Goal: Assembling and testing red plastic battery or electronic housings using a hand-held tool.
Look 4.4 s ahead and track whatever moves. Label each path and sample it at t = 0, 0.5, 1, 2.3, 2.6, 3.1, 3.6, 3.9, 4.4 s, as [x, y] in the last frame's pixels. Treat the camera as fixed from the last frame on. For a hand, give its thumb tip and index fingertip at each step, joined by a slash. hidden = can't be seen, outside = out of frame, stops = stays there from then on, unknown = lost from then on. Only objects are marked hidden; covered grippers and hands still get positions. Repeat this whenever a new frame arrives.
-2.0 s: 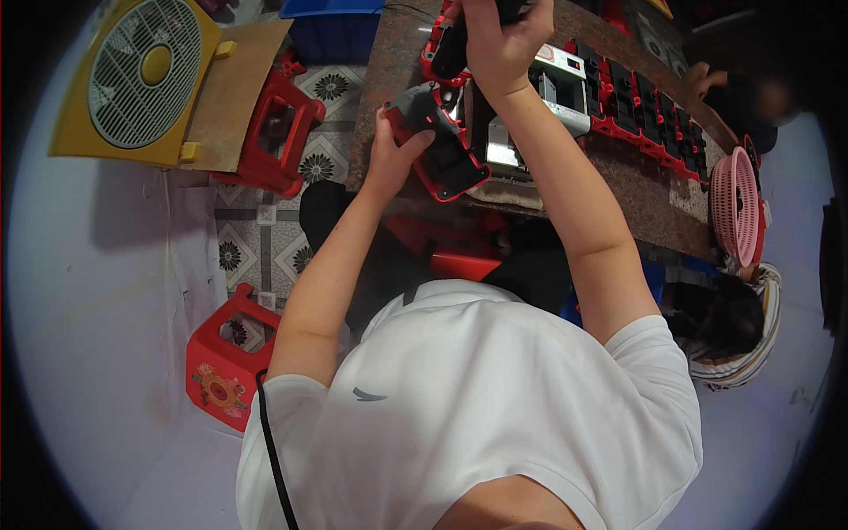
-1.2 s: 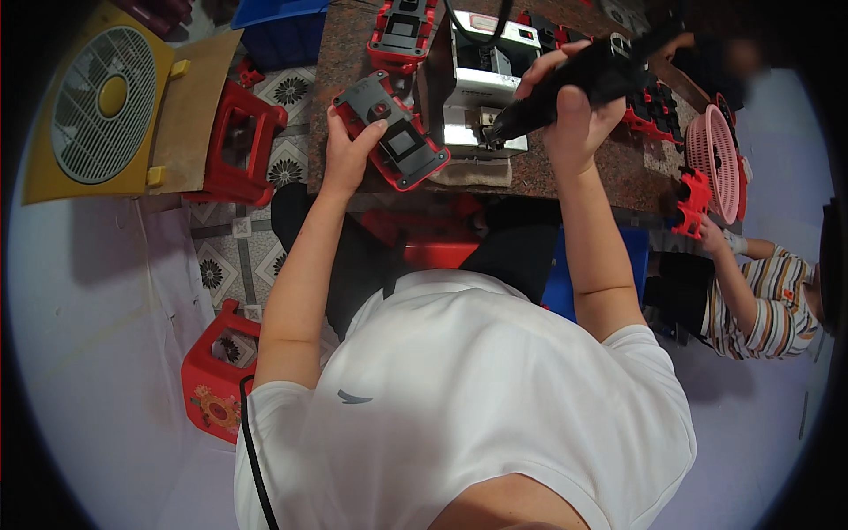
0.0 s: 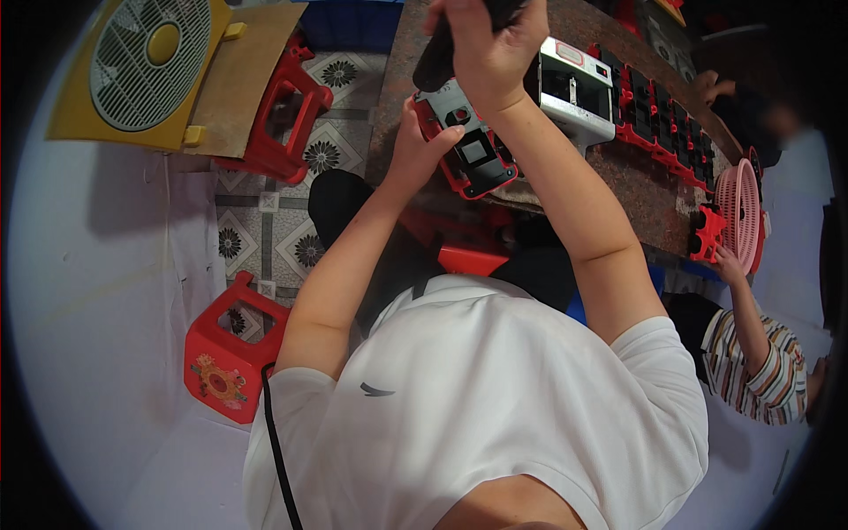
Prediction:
black electric screwdriver: [457, 33] [630, 51] [689, 205] [663, 192] [660, 166] [648, 162] [631, 148] [619, 138] [649, 162]
red and grey plastic housing: [464, 138] [463, 139] [486, 63] stops
red and grey plastic housing: [501, 53] [501, 53] [521, 35] [525, 148] [511, 147] [533, 163] [513, 158] stops
left hand: [461, 127]/[433, 92] [454, 120]/[427, 90] [467, 21]/[464, 33] [430, 139]/[409, 123] [426, 114]/[394, 99] [443, 114]/[425, 91] stops
right hand: outside [656, 58]/[619, 9] [704, 213]/[697, 164] [643, 189]/[668, 152] [651, 166]/[660, 140] [693, 179]/[666, 137] [628, 139]/[629, 90] [587, 135]/[599, 82] [655, 165]/[659, 125]

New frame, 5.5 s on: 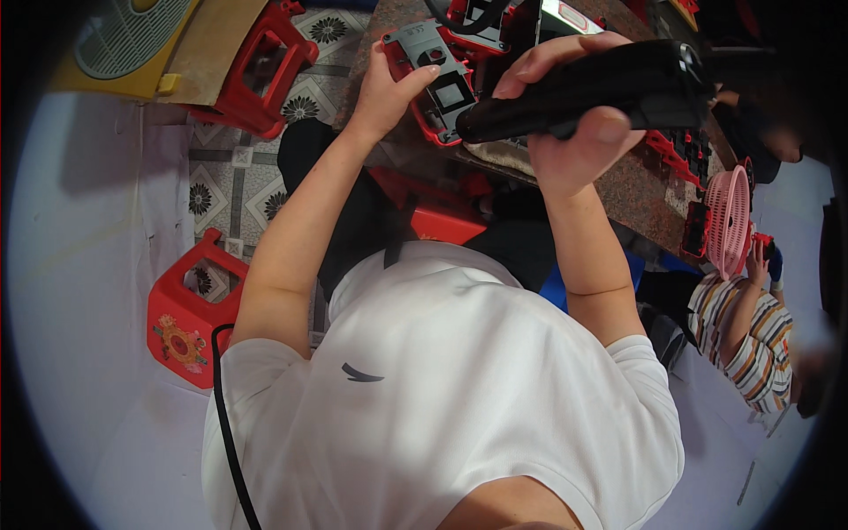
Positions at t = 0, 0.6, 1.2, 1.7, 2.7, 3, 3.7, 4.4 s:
black electric screwdriver: [590, 93] [587, 79] [638, 105] outside [616, 37] [644, 114] outside outside
right hand: [583, 110]/[580, 30] [643, 57]/[588, 5] [641, 78]/[638, 58] outside [703, 11]/outside [630, 103]/[640, 74] outside outside

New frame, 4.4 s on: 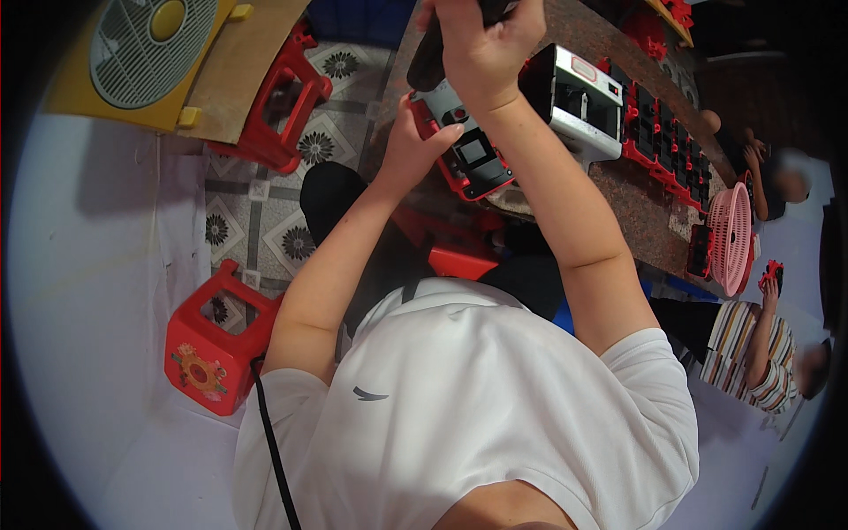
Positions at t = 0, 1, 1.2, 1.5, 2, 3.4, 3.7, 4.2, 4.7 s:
black electric screwdriver: [444, 37] [630, 243] [607, 241] [600, 211] hidden [627, 224] [652, 251] [690, 212] [656, 189]
red and grey plastic housing: [504, 71] [504, 71] [504, 71] [524, 91] [646, 344] [596, 327] [596, 327] hidden hidden
red and grey plastic housing: [461, 139] [426, 121] [430, 152] [317, 179] [613, 365] [598, 347] [598, 347] hidden hidden
red and grey plastic housing: [693, 170] [693, 170] [693, 170] [693, 170] [693, 170] [759, 162] outside [426, 38] [447, 109]
red and grey plastic housing: [705, 180] [705, 180] [705, 180] [705, 180] [705, 180] [768, 194] [515, 17] [502, 50] [513, 83]
left hand: [459, 127]/[429, 92] [453, 103]/[461, 84] [454, 153]/[460, 108] [399, 243]/[434, 178] [633, 364]/[649, 342] [770, 174]/[795, 166] [457, 52]/[483, 8] [464, 95]/[487, 51] [469, 165]/[474, 133]
right hand: outside [641, 234]/[639, 213] [609, 223]/[616, 210] [593, 213]/[597, 194] [548, 215]/[538, 201] [620, 233]/[619, 216] [652, 243]/[651, 225] [692, 206]/[701, 180] [635, 169]/[665, 166]

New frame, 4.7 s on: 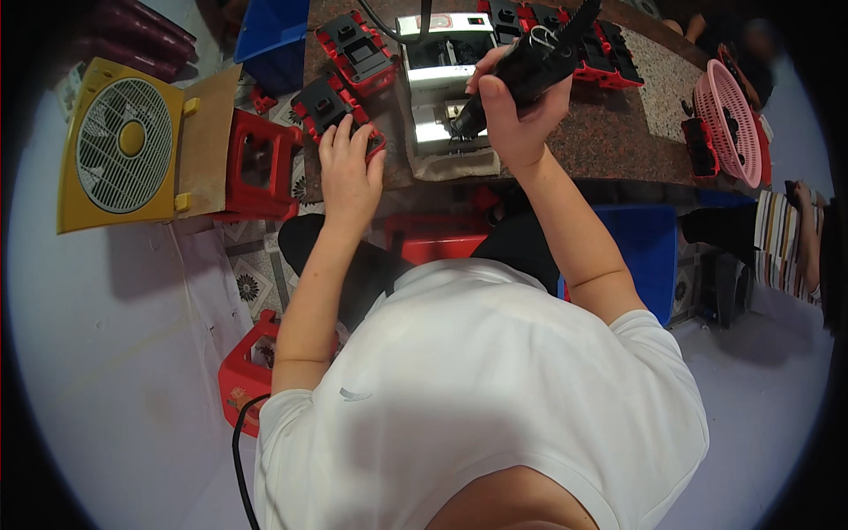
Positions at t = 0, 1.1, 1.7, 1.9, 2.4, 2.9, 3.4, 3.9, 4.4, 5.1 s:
black electric screwdriver: [519, 79] [454, 101] [458, 91] [451, 93] [413, 85] [489, 76] [395, 111] [492, 74] [513, 79] [391, 100]
red and grey plastic housing: [337, 117] [372, 140] [377, 141] [376, 142] [375, 142] [370, 137] stops
left hand: [379, 152]/[367, 124] [363, 130]/[328, 113] [369, 132]/[341, 119] [367, 134]/[338, 124] [364, 132]/[337, 120] [353, 127]/[339, 120] [363, 128]/[339, 119] stops
right hand: [478, 74]/[516, 51] [470, 81]/[460, 51] [447, 76]/[458, 27] [425, 82]/[450, 30] [390, 66]/[413, 22] [474, 51]/[490, 15] [365, 120]/[383, 40] [489, 71]/[495, 24] [514, 72]/[515, 32] [377, 65]/[385, 42]

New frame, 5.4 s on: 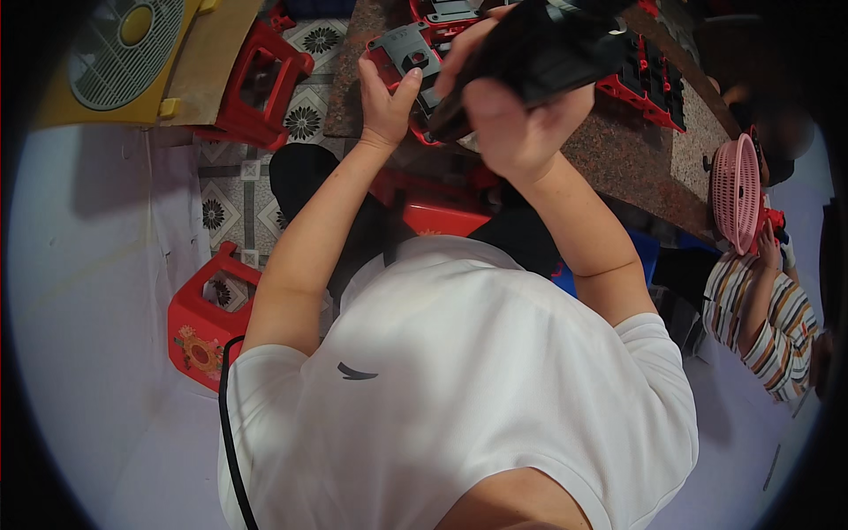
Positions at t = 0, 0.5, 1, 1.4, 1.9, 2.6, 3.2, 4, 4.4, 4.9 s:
black electric screwdriver: [530, 60] [544, 61] [620, 90] [521, 5] outside [668, 17] [642, 97] outside outside outside
red and grey plastic housing: [413, 79] [417, 79] [422, 83] [424, 86] [429, 83] [430, 85] [424, 87] [430, 87] stops
left hand: [418, 74]/[392, 53] [416, 72]/[389, 54] [414, 71]/[394, 55] [416, 72]/[395, 54] [422, 73]/[399, 49] [425, 73]/[403, 49] [427, 72]/[394, 42] [428, 74]/[398, 48] [432, 74]/[400, 47] [435, 75]/[404, 45]
right hand: [468, 79]/[498, 7] [555, 49]/outside [615, 73]/[626, 43] outside outside [707, 9]/outside [638, 92]/[646, 55] outside outside outside

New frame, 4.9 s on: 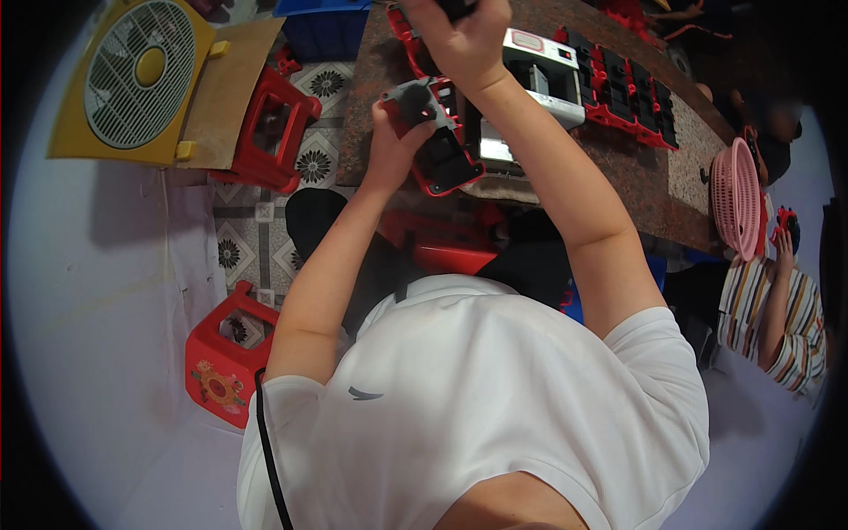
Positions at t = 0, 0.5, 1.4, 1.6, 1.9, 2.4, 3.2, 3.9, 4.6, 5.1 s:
black electric screwdriver: [444, 16] [600, 125] [399, 44] [392, 43] [485, 7] [656, 82] [604, 137] [441, 42] [360, 11] [618, 60]
left hand: [429, 125]/[400, 97] [423, 123]/[399, 99] [430, 126]/[398, 97] [430, 126]/[399, 97] [429, 126]/[398, 98] [425, 123]/[399, 97] [419, 121]/[394, 100] [429, 124]/[400, 96] [430, 125]/[394, 95] [407, 91]/[368, 75]
right hand: outside [584, 120]/[597, 87] outside outside outside [700, 76]/[676, 39] [577, 130]/[601, 97] outside [307, 12]/outside [629, 40]/[607, 11]

